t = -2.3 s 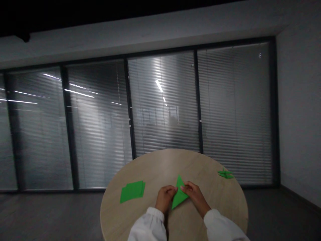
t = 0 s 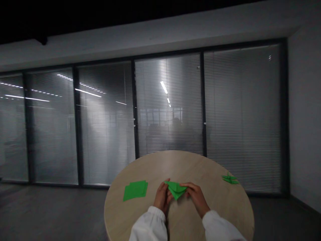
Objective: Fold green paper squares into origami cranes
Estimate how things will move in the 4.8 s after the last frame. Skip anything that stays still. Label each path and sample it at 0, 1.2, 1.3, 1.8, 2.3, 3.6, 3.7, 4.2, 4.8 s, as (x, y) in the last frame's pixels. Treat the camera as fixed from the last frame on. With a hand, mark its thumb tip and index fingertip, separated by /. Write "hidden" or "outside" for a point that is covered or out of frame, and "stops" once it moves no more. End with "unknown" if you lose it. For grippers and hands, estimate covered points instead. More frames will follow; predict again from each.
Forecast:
creased green origami paper: (176, 189) (174, 193) (174, 193) (178, 188) (179, 191) (178, 192) (178, 192) (180, 193) (182, 195)
left hand: (170, 181)/(170, 180) (167, 181)/(167, 181) (167, 180)/(167, 181) (170, 182)/(170, 175) (175, 187)/(177, 187) (178, 194)/(178, 189) (178, 194)/(178, 189) (180, 195)/(179, 190) (184, 195)/(183, 198)
right hand: (186, 189)/(180, 186) (180, 190)/(179, 194) (181, 189)/(180, 192) (183, 186)/(181, 187) (182, 186)/(181, 187) stops

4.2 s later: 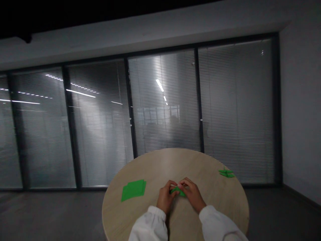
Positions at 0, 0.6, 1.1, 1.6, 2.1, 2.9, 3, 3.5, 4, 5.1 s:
left hand: (178, 192)/(177, 187) (182, 192)/(181, 195) (177, 186)/(177, 188) (171, 179)/(174, 186) (179, 191)/(178, 190) (182, 193)/(180, 195) (182, 192)/(180, 195) (178, 188)/(177, 189) (179, 188)/(178, 192) (183, 193)/(178, 198)

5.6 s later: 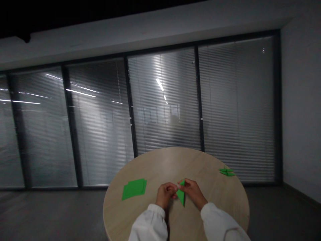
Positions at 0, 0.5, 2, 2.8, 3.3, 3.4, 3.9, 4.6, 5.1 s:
creased green origami paper: (181, 194) (180, 194) (177, 186) (177, 186) (178, 188) (179, 188) (179, 191) stops
left hand: (178, 187)/(177, 189) (179, 189)/(178, 192) (175, 184)/(177, 182) (173, 182)/(175, 180) (175, 183)/(175, 183) (176, 184)/(175, 184) (177, 188)/(177, 184) (177, 186)/(178, 185) (177, 187)/(178, 188)
right hand: (178, 186)/(179, 187) (180, 182)/(181, 191) (175, 192)/(176, 184) (177, 190)/(176, 183) (178, 190)/(175, 184) (179, 191)/(175, 185) (179, 187)/(179, 186) (178, 190)/(178, 188) (177, 192)/(177, 191)

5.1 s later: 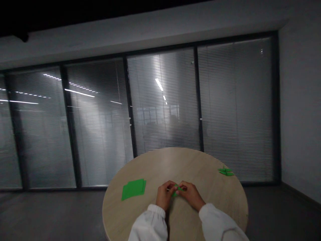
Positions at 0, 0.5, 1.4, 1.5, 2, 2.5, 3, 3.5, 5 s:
right hand: (176, 192)/(177, 191) (176, 193)/(178, 195) (175, 195)/(177, 200) (175, 195)/(177, 200) (175, 193)/(176, 198) (177, 191)/(177, 193) (176, 191)/(177, 196) (176, 191)/(176, 197) (181, 180)/(181, 185)

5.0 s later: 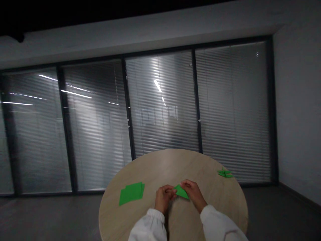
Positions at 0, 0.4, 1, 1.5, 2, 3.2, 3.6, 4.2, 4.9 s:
creased green origami paper: (181, 191) (179, 193) (175, 195) (172, 191) (172, 192) (177, 186) (174, 186) (176, 187) (175, 180)
left hand: (178, 190)/(176, 191) (182, 194)/(177, 194) (175, 187)/(174, 192) (171, 184)/(171, 190) (169, 181)/(172, 186) (175, 186)/(175, 189) (169, 182)/(170, 188) (169, 183)/(173, 186) (173, 184)/(175, 182)
right hand: (180, 183)/(180, 188) (178, 186)/(178, 190) (176, 190)/(177, 193) (179, 186)/(176, 186) (174, 196)/(172, 190) unknown

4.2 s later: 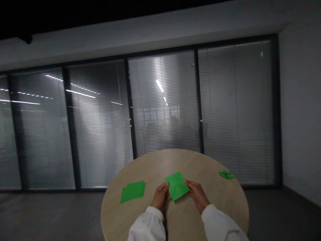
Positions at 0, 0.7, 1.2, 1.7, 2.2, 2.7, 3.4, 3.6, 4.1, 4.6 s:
creased green origami paper: (177, 186) (176, 179) (171, 182) (171, 181) (174, 182) (176, 181) (176, 182) (176, 182) (177, 184) (176, 186)
left hand: (170, 182)/(173, 185) (173, 183)/(176, 181) (168, 180)/(169, 182) (167, 180)/(168, 184) (172, 182)/(174, 182) (177, 189)/(175, 183) (174, 184)/(173, 179) (175, 187)/(173, 182) (176, 187)/(174, 185) (170, 181)/(171, 183)
right hand: (185, 180)/(181, 181) (179, 187)/(176, 187) (177, 194)/(170, 190) (175, 192)/(171, 190) (178, 188)/(181, 188) (179, 187)/(182, 174) (176, 191)/(176, 183) stops

